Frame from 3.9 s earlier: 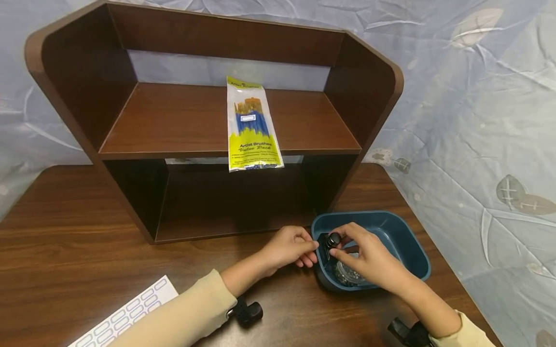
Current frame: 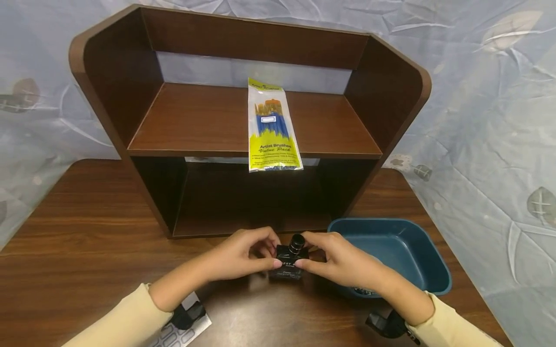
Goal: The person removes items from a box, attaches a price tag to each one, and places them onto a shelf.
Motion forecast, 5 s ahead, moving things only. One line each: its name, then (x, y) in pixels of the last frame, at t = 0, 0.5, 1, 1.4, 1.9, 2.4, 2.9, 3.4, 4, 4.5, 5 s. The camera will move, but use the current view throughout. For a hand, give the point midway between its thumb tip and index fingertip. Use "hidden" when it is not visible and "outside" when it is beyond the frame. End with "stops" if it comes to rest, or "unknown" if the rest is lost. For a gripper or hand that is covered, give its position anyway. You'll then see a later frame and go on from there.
white sheet of blue-bordered labels: (175, 334) (175, 334) (156, 319) (155, 318) (155, 316) (155, 317) (172, 310) (197, 298) (233, 293) (248, 301) (253, 297)
small price tag sticker: hidden hidden (174, 278) (173, 277) (171, 276) (169, 276) (181, 268) (211, 248) (244, 240) (267, 249) (272, 244)
left hand: (278, 257) (214, 263) (177, 281) (173, 284) (173, 282) (173, 280) (182, 272) (212, 253) (247, 240) (265, 247) (272, 242)
right hand: (293, 256) (294, 262) (293, 265) (292, 268) (291, 268) (290, 269) (289, 268) (289, 269) (289, 270) (295, 258) (295, 245)

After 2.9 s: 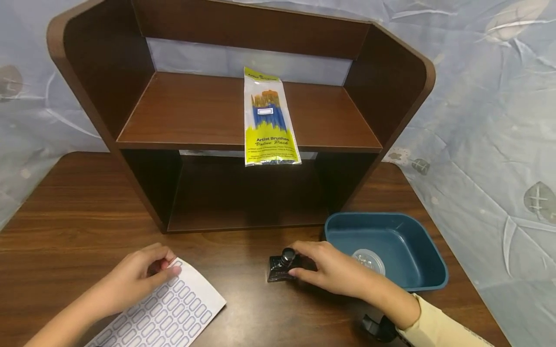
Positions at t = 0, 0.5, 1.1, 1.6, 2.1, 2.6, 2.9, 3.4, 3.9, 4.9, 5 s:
white sheet of blue-bordered labels: (163, 313) (188, 308) (224, 310) (239, 326) (245, 320) (246, 303) (248, 300) (247, 302) (249, 312) (248, 325) (248, 325)
small price tag sticker: (175, 265) (206, 245) (241, 237) (264, 246) (270, 241) (271, 238) (274, 237) (274, 240) (275, 243) stops
left hand: (177, 269) (208, 250) (243, 236) (262, 244) (270, 239) (270, 237) (272, 239) (273, 243) (274, 246) stops
right hand: (286, 264) (286, 265) (286, 266) (292, 254) (292, 242) (286, 242) (289, 240) (286, 243) (286, 244) (282, 250) (283, 249)

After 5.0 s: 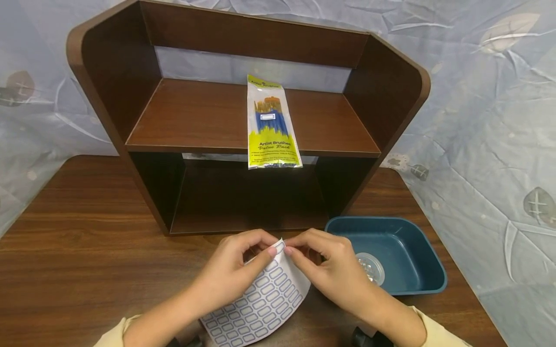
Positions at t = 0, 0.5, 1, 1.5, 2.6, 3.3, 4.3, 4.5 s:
white sheet of blue-bordered labels: (258, 300) (256, 301) (256, 306) (252, 311) (228, 324) stops
small price tag sticker: (279, 247) (278, 248) (278, 253) (279, 257) (289, 247) (294, 246) stops
left hand: (279, 250) (277, 244) (278, 250) (273, 252) (257, 280) (242, 290) (279, 269) (279, 268)
right hand: (284, 250) (285, 254) (284, 258) (284, 262) (296, 250) (300, 250) stops

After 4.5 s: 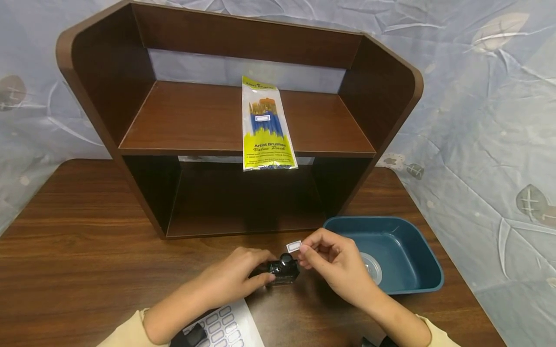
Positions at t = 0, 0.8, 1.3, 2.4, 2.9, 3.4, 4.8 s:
black perfume bottle: (283, 270) (282, 266) (285, 261) (288, 255) stops
small price tag sticker: (295, 247) (295, 245) (295, 250) (292, 257) (291, 259) stops
left hand: (277, 269) (276, 259) (278, 252) (278, 245) stops
right hand: (300, 251) (300, 250) (301, 254) (296, 261) stops

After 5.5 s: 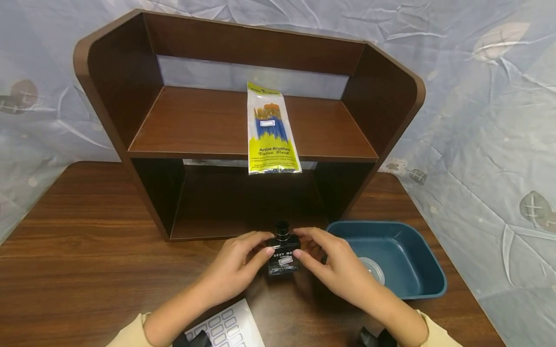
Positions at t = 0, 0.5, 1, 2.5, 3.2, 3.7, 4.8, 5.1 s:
black perfume bottle: (283, 254) (278, 248) (268, 234) (244, 202) stops
small price tag sticker: (286, 260) (280, 256) (269, 241) (244, 209) stops
left hand: (275, 244) (271, 239) (261, 226) (235, 194) stops
right hand: (292, 242) (287, 240) (278, 227) (253, 196) (250, 198) (250, 199) (264, 210) (272, 214)

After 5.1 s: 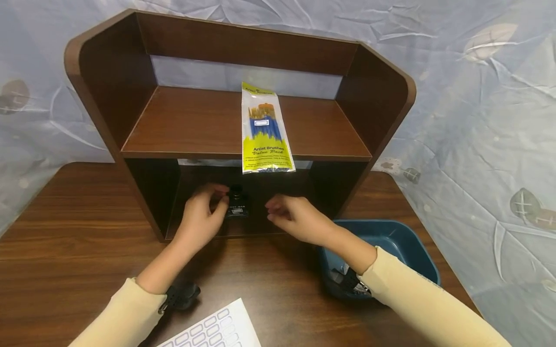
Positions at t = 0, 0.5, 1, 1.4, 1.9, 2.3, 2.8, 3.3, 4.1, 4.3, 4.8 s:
clear round jar of metal pins: (349, 278) (349, 278) (349, 278) (349, 278) (359, 272) (360, 273) (359, 271) (358, 269) (352, 260) (349, 260) (333, 264)
left hand: (228, 194) (273, 219) (315, 258) (326, 270) (327, 272) (327, 272) (327, 272) (327, 273) (323, 272) (312, 268) (282, 267)
right hand: (268, 213) (294, 229) (321, 243) (334, 254) (344, 265) (351, 269) (353, 270) (351, 267) (346, 256) (341, 256) (326, 259)

